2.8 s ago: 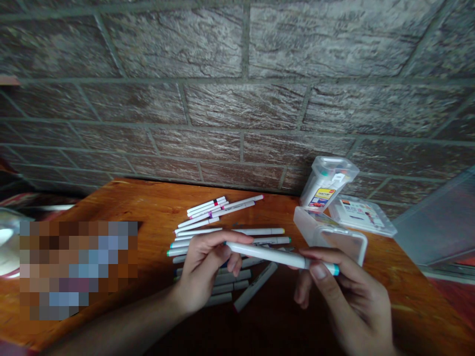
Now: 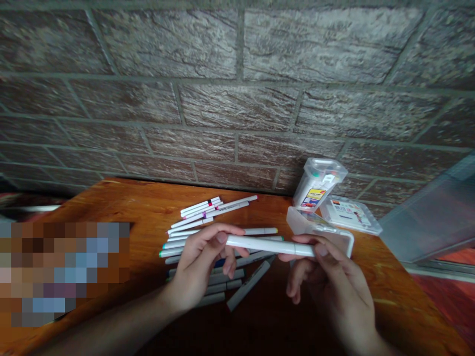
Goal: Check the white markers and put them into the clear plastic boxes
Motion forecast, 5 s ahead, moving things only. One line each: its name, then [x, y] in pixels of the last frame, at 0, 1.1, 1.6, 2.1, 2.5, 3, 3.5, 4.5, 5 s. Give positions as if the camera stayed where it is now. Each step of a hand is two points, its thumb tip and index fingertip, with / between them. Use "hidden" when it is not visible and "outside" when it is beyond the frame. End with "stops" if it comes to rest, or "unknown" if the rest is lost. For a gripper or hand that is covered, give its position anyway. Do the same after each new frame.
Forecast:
left hand: [229, 234]/[244, 233] [247, 248]/[248, 242] [247, 247]/[251, 241] [237, 235]/[247, 233] [229, 231]/[245, 231] [227, 229]/[243, 231] [227, 227]/[242, 231] [248, 245]/[245, 240] [238, 236]/[245, 238]
right hand: [315, 244]/[297, 237] [292, 250]/[290, 244] [299, 246]/[291, 244] [306, 244]/[292, 242] [313, 243]/[294, 240] [317, 242]/[297, 243] [317, 240]/[295, 242] [289, 251]/[288, 245] [291, 249]/[286, 248]

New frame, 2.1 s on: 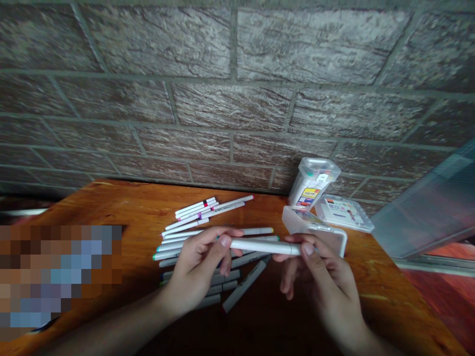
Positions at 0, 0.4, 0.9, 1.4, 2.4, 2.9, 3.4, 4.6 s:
left hand: [232, 235]/[243, 233] [224, 231]/[241, 231] [222, 229]/[239, 231] [222, 227]/[237, 231] [243, 245]/[240, 240] [233, 236]/[241, 238] [226, 234]/[240, 236] [233, 236]/[239, 236]
right hand: [301, 242]/[287, 241] [308, 241]/[289, 239] [312, 240]/[292, 242] [311, 239]/[290, 241] [284, 251]/[283, 244] [286, 248]/[281, 247] [288, 247]/[283, 247] [296, 245]/[284, 241]

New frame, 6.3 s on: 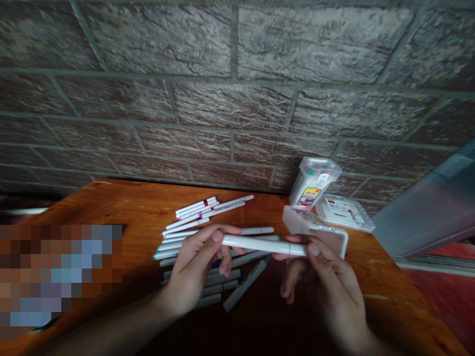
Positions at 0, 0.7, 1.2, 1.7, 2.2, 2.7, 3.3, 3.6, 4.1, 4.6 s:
left hand: [224, 231]/[241, 230] [224, 231]/[241, 230] [223, 230]/[241, 230] [224, 230]/[240, 229] [224, 230]/[241, 229] [224, 231]/[240, 232] [241, 243]/[242, 238] [245, 250]/[241, 244] [237, 241]/[243, 239] [230, 233]/[243, 233]
right hand: [307, 244]/[287, 238] [308, 243]/[289, 237] [307, 243]/[287, 238] [306, 243]/[286, 238] [307, 243]/[286, 239] [300, 247]/[287, 240] [291, 249]/[285, 243] [287, 250]/[285, 247] [292, 247]/[284, 244] [299, 244]/[285, 242]

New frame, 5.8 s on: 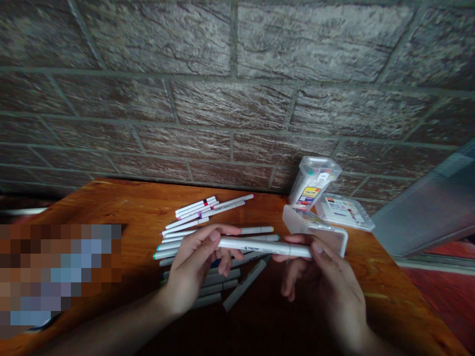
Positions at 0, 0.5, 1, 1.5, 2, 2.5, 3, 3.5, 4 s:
left hand: [223, 230]/[241, 232] [229, 233]/[241, 236] [239, 238]/[243, 240] [245, 248]/[242, 244] [237, 240]/[242, 239] [235, 237]/[241, 236] [239, 241]/[242, 238] [241, 246]/[241, 240] [242, 249]/[240, 247]
right hand: [310, 241]/[289, 237] [311, 239]/[292, 242] [291, 246]/[286, 244] [290, 248]/[286, 247] [290, 245]/[284, 247] [295, 244]/[287, 243] [291, 247]/[286, 244] [290, 250]/[287, 244] [287, 252]/[284, 248]

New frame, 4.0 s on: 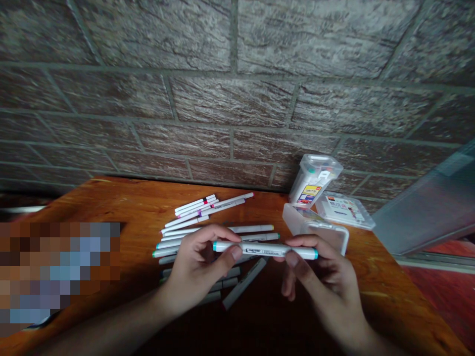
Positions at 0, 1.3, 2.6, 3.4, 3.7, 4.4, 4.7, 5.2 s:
white marker with turquoise ends: [266, 250] [267, 243] [244, 252] [247, 258] [247, 271] [255, 281] [255, 283] [243, 256]
left hand: [242, 247]/[240, 245] [224, 227]/[236, 225] [241, 248]/[245, 241] [250, 266]/[246, 266] [250, 274]/[251, 264] [254, 287]/[262, 275] [254, 288]/[264, 276] [243, 264]/[243, 256]
right hand: [287, 251]/[285, 246] [320, 238]/[288, 236] [254, 278]/[251, 282] [253, 278]/[244, 276] [254, 279]/[246, 263] [256, 281]/[247, 265] [255, 281]/[246, 262] [256, 276]/[252, 279]

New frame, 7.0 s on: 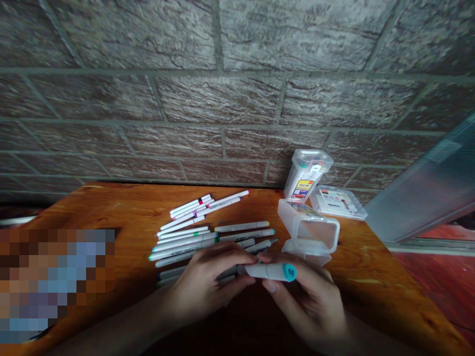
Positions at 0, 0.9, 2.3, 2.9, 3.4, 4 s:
white marker with turquoise ends: [258, 270] [267, 258] [236, 275] [247, 286] [250, 289] [251, 290]
left hand: [252, 279]/[257, 269] [247, 268]/[263, 258] [247, 292]/[242, 269] [255, 306]/[256, 285] [256, 313]/[261, 284] [256, 313]/[262, 287]
right hand: [267, 282]/[258, 263] [263, 275]/[262, 262] [250, 274]/[240, 263] [249, 275]/[240, 271] [249, 278]/[238, 275] [248, 278]/[237, 274]

